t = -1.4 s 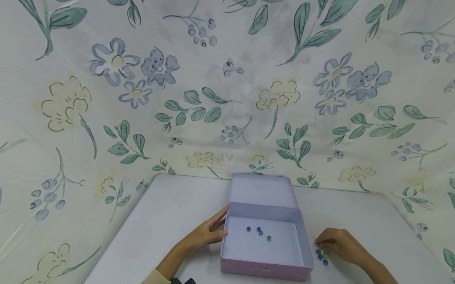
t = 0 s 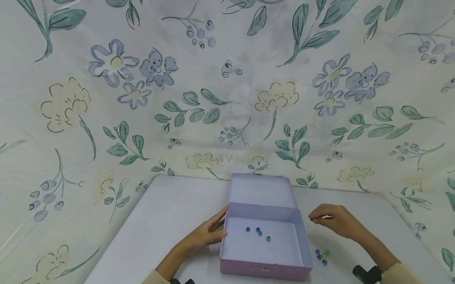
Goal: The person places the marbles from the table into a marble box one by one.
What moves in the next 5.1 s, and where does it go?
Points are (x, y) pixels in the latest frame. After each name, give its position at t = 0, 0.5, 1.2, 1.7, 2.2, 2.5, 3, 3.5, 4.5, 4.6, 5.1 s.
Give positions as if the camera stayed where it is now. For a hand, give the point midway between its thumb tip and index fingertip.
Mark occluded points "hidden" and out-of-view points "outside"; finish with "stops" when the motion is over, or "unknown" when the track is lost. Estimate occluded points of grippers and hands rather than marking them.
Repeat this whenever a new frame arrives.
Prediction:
red marble: (311, 219) (293, 210) (266, 210) (257, 214) (253, 219) (254, 221) (253, 226) stops
right hand: (298, 218) (281, 210) (254, 210) (246, 213) (241, 219) (242, 220) (241, 224) (241, 226) (250, 211) (255, 209) (285, 208)

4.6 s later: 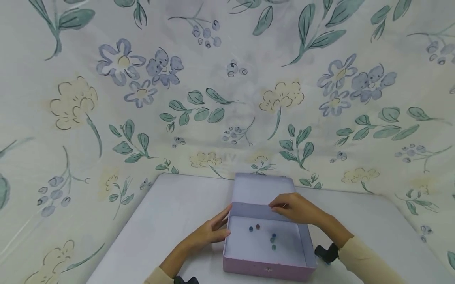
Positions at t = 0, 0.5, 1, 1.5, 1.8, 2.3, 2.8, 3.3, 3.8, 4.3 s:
green marble: hidden (331, 254) (331, 254) (331, 254) (331, 254) (329, 253) (330, 252) (330, 251) (330, 250) (331, 237)
right hand: (258, 208) (288, 209) (307, 224) (316, 242) (315, 249) (315, 252) (315, 251) (316, 249) (316, 249) (315, 237)

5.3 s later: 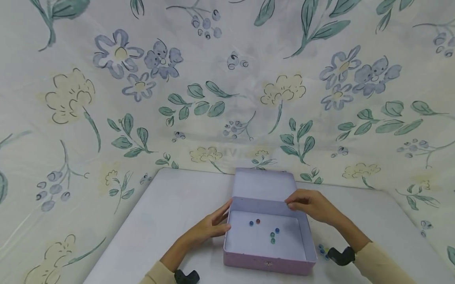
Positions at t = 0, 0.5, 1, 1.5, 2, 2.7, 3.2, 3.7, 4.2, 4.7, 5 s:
green marble: (288, 205) (273, 204) (265, 207) (262, 217) (264, 217) (264, 222) (265, 223) (265, 223) (268, 230) stops
right hand: (275, 204) (260, 203) (251, 206) (249, 217) (251, 217) (252, 221) (252, 222) (252, 223) (258, 206) (301, 210) (312, 223)

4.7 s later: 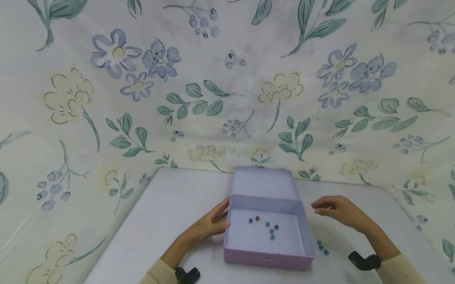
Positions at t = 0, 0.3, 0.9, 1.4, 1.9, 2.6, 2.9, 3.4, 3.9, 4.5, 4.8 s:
yellow marble: (326, 245) (326, 245) (326, 245) (324, 246) (324, 245) (328, 234) (325, 225) (314, 217) (289, 205) (263, 207) (258, 206)
right hand: (300, 207) (311, 221) (313, 241) (311, 244) (311, 244) (313, 231) (311, 223) (300, 214) (276, 205) (251, 207) (247, 207)

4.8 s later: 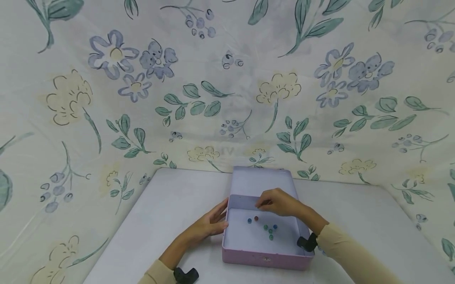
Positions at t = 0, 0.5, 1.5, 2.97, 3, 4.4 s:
yellow marble: (258, 207) (258, 216) (256, 228) (262, 229) stops
right hand: (247, 208) (245, 217) (243, 227) (250, 211) (252, 211) (304, 229)

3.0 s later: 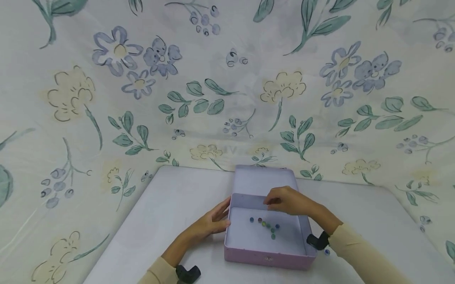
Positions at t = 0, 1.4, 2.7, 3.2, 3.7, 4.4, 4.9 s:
blue marble: (323, 242) (323, 242) (319, 242) (322, 234) (320, 220) (299, 210) (279, 204)
right hand: (255, 207) (307, 226) (305, 242) (309, 234) (306, 220) (285, 209) (267, 205)

